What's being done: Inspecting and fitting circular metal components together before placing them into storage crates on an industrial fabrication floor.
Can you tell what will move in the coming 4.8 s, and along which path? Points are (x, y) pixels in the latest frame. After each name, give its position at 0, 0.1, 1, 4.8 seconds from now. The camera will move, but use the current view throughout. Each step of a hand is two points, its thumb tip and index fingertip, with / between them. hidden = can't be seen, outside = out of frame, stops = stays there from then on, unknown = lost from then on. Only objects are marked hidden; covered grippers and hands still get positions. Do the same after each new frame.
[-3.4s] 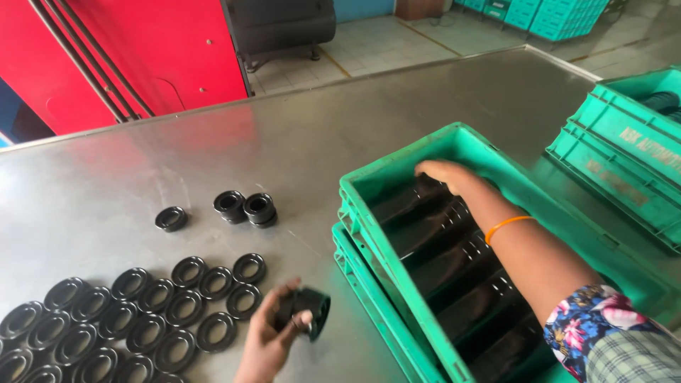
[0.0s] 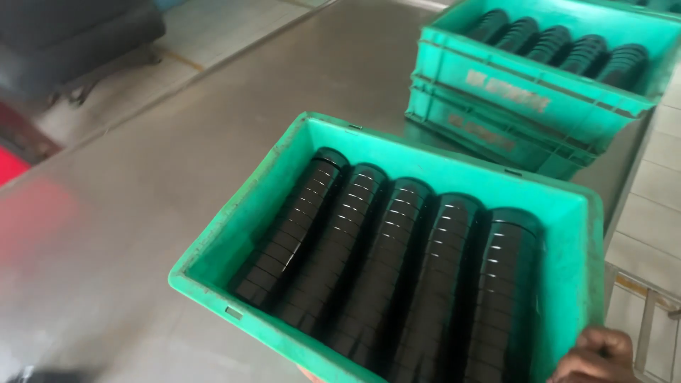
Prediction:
stacked green crates filled with rings: (399, 266) (404, 257) (480, 253) hidden
right hand: outside/(534, 377) outside/(581, 376) outside/(651, 354) unknown

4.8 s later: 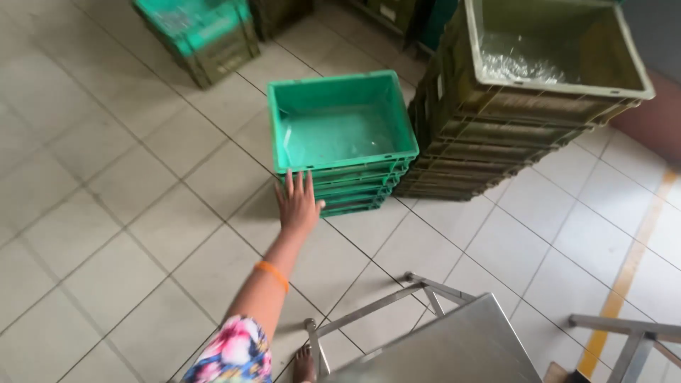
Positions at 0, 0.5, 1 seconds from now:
empty green plastic crate: (340, 126) (377, 116) (562, 208)
left hand: (323, 205)/(307, 176) (370, 154)/(366, 150) (527, 197)/(511, 198)

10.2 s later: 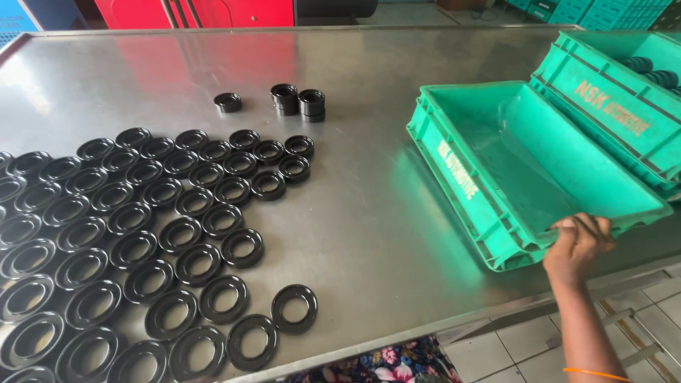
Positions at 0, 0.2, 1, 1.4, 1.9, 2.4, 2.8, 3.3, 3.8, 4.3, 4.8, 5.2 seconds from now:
empty green plastic crate: (527, 170) (535, 173) (490, 176) stops
black metal ring: (294, 309) (294, 309) (345, 237) (362, 200) (371, 198) (368, 204) (349, 204) (355, 206) (385, 164) (394, 135) stops
black metal ring: (267, 185) (267, 185) (267, 185) (267, 185) (267, 185) (267, 185) (267, 185) (267, 185) (280, 189) (357, 215) (369, 209) (367, 211)
right hand: (567, 223)/(552, 237) (579, 232)/(563, 244) (363, 233)/(350, 229) (366, 202)/(355, 189) (369, 215)/(357, 201) (367, 208)/(353, 200) (360, 227)/(348, 212) (358, 242)/(346, 221) (386, 180)/(383, 176) (365, 200)/(352, 188) (371, 211)/(357, 192) (369, 214)/(354, 199)

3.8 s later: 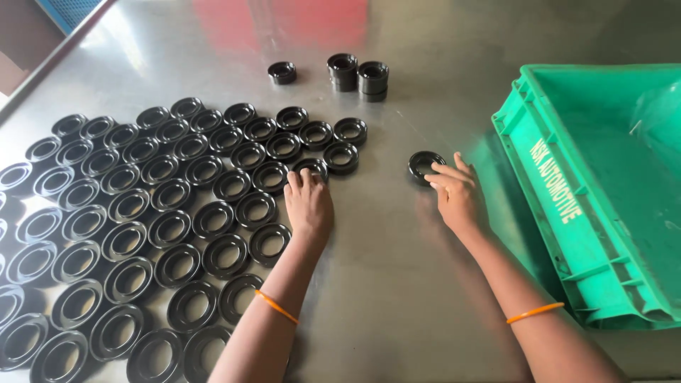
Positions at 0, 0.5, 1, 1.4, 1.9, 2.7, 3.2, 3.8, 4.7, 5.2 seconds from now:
black metal ring: (427, 167) (427, 137) stops
black metal ring: (310, 173) (382, 226) (396, 223) (393, 225) (359, 226) (404, 186) (431, 169) stops
black metal ring: (262, 352) (262, 352) (262, 352) (262, 352) (262, 352) (297, 308) (325, 273) (387, 222) (373, 212) (361, 220)
left hand: (320, 189)/(313, 174) (385, 231)/(390, 229) (399, 238)/(397, 232) (397, 235)/(399, 232) (331, 205)/(366, 204) (304, 285)/(275, 297) (332, 278)/(327, 279) (394, 243)/(396, 237) (349, 208)/(376, 211) (324, 203)/(364, 200)
right hand: (432, 182)/(429, 176) (389, 214)/(374, 197) (397, 225)/(382, 200) (395, 228)/(380, 206) (377, 240)/(367, 217) (393, 202)/(410, 200) (387, 202)/(382, 190) (390, 218)/(379, 201) (384, 221)/(376, 210) (357, 243)/(351, 209)

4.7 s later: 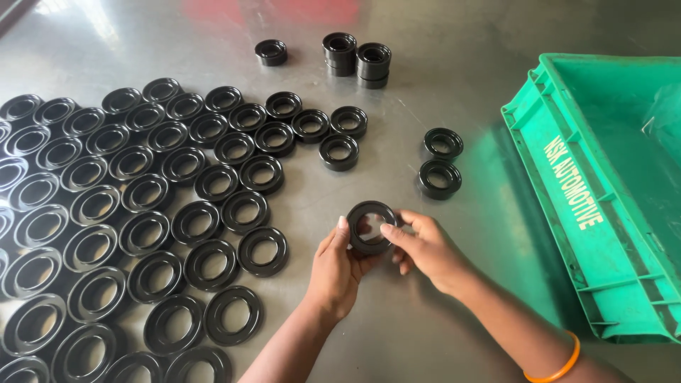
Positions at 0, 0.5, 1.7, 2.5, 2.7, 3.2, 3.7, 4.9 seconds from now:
black metal ring: (372, 227) (361, 239) (448, 128) stops
black metal ring: (338, 151) (338, 151) (370, 222) (388, 236) (384, 226) (352, 228) (361, 227) (457, 160)
black metal ring: (263, 251) (263, 251) (263, 251) (263, 251) (263, 251) (263, 251) (263, 251) (378, 220)
left hand: (344, 220)/(373, 222) (316, 212)/(359, 208) (373, 240)/(371, 238) (388, 246)/(391, 247) (387, 243)/(390, 243) (318, 208)/(360, 209) (320, 204)/(354, 217) (385, 243)/(381, 236)
right hand: (382, 233)/(373, 219) (354, 261)/(348, 224) (384, 227)/(377, 206) (390, 226)/(375, 209) (387, 226)/(374, 211) (368, 240)/(360, 219) (352, 261)/(343, 233) (387, 219)/(375, 209)

